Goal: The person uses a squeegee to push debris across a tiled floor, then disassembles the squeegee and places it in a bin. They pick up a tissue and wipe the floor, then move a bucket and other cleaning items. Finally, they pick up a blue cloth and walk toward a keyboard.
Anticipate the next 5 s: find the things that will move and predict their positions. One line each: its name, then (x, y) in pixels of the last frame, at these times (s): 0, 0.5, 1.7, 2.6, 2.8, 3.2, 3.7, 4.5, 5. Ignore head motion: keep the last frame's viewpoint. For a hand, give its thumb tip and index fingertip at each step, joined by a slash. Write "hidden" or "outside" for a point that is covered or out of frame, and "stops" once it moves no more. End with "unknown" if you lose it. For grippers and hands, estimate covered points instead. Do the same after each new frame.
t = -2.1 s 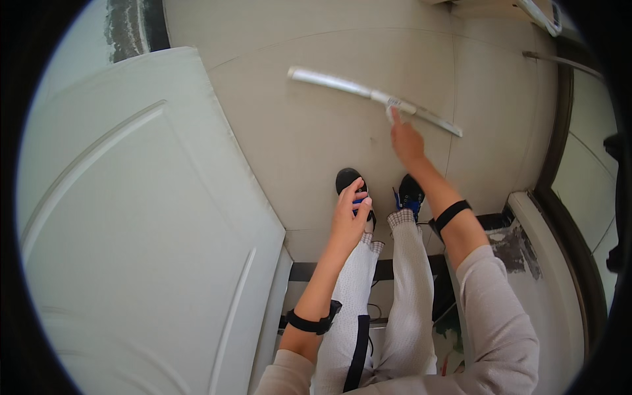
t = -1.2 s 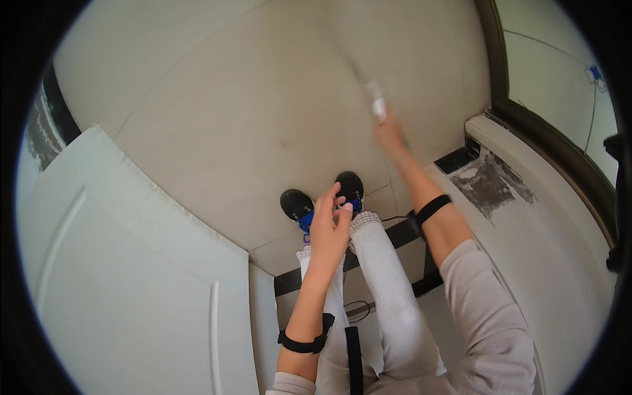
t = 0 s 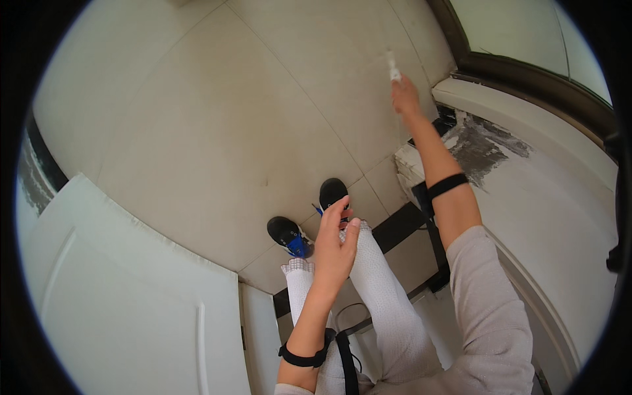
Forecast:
white squeegee: (393, 67) (385, 68) (277, 226) (325, 212) (317, 228) (273, 231) (357, 237) (339, 247) (388, 230)
left hand: (356, 220)/(348, 199) (343, 196)/(337, 175) (336, 309)/(329, 295) (340, 321)/(335, 309) (351, 318)/(348, 306) (333, 326)/(329, 316) (358, 330)/(357, 321) (363, 330)/(363, 321) (381, 322)/(383, 314)
right hand: (394, 82)/(396, 74) (380, 80)/(385, 75) (293, 241)/(294, 226) (331, 222)/(332, 216) (321, 239)/(323, 233) (283, 240)/(283, 232) (361, 244)/(357, 243) (344, 254)/(340, 251) (392, 235)/(388, 236)

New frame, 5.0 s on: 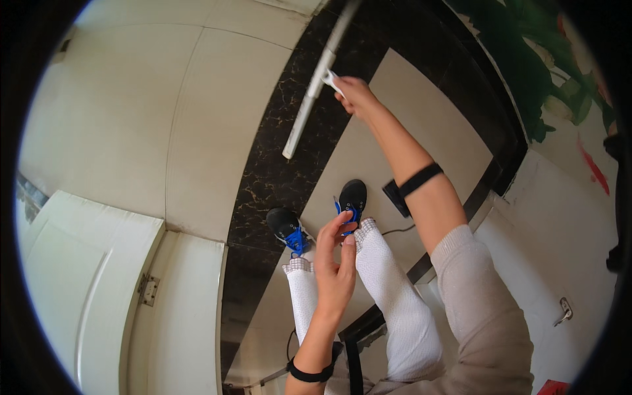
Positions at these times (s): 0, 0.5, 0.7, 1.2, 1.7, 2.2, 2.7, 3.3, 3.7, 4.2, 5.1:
white squeegee: (322, 74) (371, 88) (389, 119) (372, 53) (414, 130) (441, 91) (461, 64) (420, 146) (455, 190) (480, 171) (438, 197)
left hand: (352, 238)/(349, 215) (363, 210)/(362, 186) (387, 213)/(389, 188) (382, 190)/(388, 167) (410, 204)/(418, 185) (415, 189)/(421, 167) (380, 150)/(388, 132) (401, 211)/(411, 191) (437, 252)/(448, 230) (476, 238)/(484, 221) (468, 234)/(473, 221)
right hand: (333, 79)/(332, 86) (379, 100)/(383, 94) (394, 130)/(397, 124) (382, 61)/(381, 56) (416, 144)/(416, 144) (437, 104)/(444, 102) (462, 63)/(463, 63) (415, 160)/(417, 151) (454, 204)/(456, 196) (476, 187)/(480, 174) (435, 206)/(437, 199)

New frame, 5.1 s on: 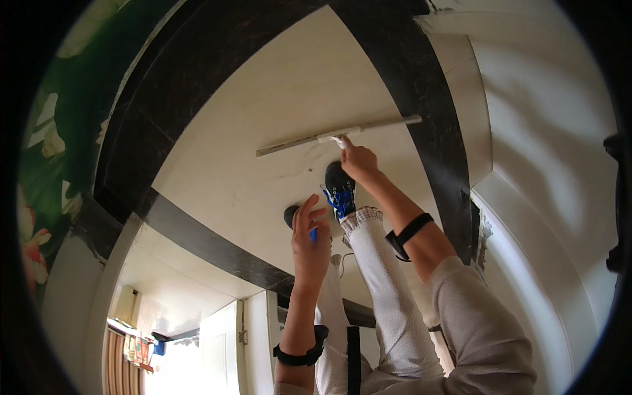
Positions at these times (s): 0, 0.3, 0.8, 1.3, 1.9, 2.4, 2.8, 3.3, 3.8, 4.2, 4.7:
white squeegee: (339, 135) (414, 95) (331, 122) (248, 161) (267, 182) (222, 210) (260, 174) (319, 136) (249, 162) (295, 156) (291, 118)
left hand: (323, 224)/(316, 199) (335, 228)/(331, 205) (334, 253)/(328, 231) (303, 280)/(287, 264) (287, 291)/(270, 280) (282, 290)/(266, 282) (285, 301)/(269, 292) (289, 300)/(273, 290) (272, 312)/(258, 303) (274, 330)/(260, 323) (309, 308)/(294, 300)
right hand: (343, 151)/(342, 136) (417, 107)/(425, 101) (331, 141)/(342, 133) (260, 169)/(266, 162) (282, 190)/(271, 175) (238, 211)/(226, 206) (278, 177)/(262, 165) (325, 147)/(333, 148) (264, 172)/(272, 171) (311, 167)/(318, 164) (302, 130)/(302, 111)

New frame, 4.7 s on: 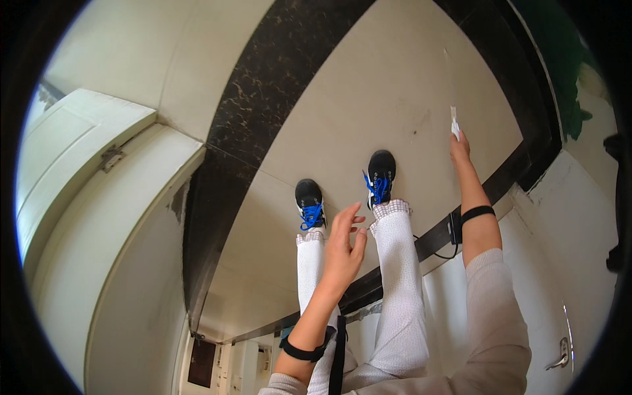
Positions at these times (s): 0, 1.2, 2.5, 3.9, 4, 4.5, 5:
white squeegee: (454, 120) (288, 110) (310, 140) (418, 243) (413, 248) (441, 209) (399, 154)
left hand: (363, 230)/(360, 204) (297, 249)/(287, 229) (306, 268)/(301, 250) (381, 265)/(391, 251) (376, 260)/(387, 246) (392, 254)/(403, 242) (389, 245)/(401, 230)
right hand: (451, 132)/(458, 128) (299, 136)/(291, 113) (325, 147)/(327, 139) (417, 246)/(413, 246) (413, 248)/(411, 246) (433, 209)/(433, 210) (388, 164)/(398, 159)

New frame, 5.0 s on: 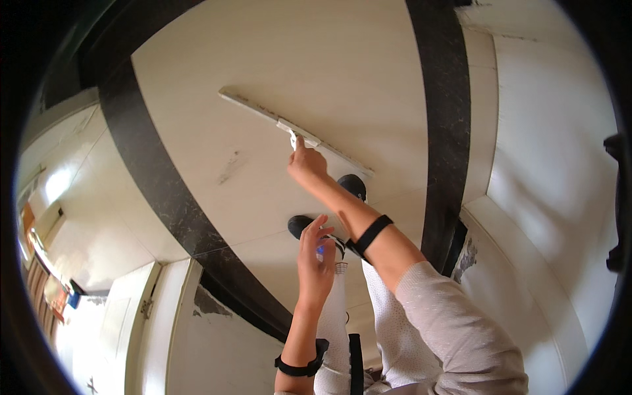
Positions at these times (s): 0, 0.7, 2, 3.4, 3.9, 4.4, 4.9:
white squeegee: (296, 132) (310, 22) (245, 150) (230, 174) (211, 146) (247, 187) (205, 93)
clump of hair and dust: (230, 167) (230, 167) (230, 167) (222, 176) (200, 200) (197, 223) (190, 213)
left hand: (328, 243)/(325, 218) (254, 213)/(244, 198) (253, 179)/(225, 176) (227, 173)/(224, 170) (206, 196)/(206, 195) (204, 221)/(205, 222) (198, 207)/(198, 207)
right hand: (295, 152)/(305, 135) (313, 42)/(321, 26) (262, 157)/(264, 146) (242, 171)/(241, 172) (228, 146)/(226, 141) (255, 178)/(255, 175) (209, 78)/(214, 77)

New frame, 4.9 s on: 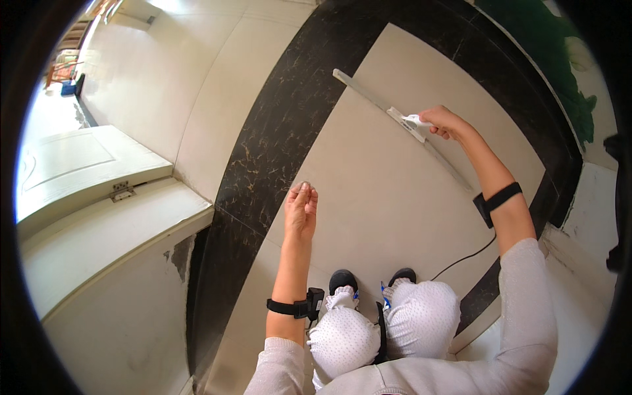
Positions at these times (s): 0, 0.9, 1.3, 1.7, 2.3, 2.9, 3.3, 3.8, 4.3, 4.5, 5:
white squeegee: (407, 122) (427, 100) (462, 77) (438, 127) (493, 97) hidden hidden hidden hidden hidden hidden
clump of hair and dust: (302, 183) (301, 118) (314, 87) (171, 139) (48, 191) hidden hidden hidden hidden (101, 18) hidden
left hand: (304, 184)/(302, 184) (295, 122)/(296, 120) (305, 93)/(305, 93) (163, 156)/(164, 154) (44, 196)/(48, 195) unknown
right hand: (423, 120)/(426, 124) (438, 98)/(440, 102) (467, 87)/(470, 84) (447, 139)/(450, 130) (523, 115)/(509, 93) unknown

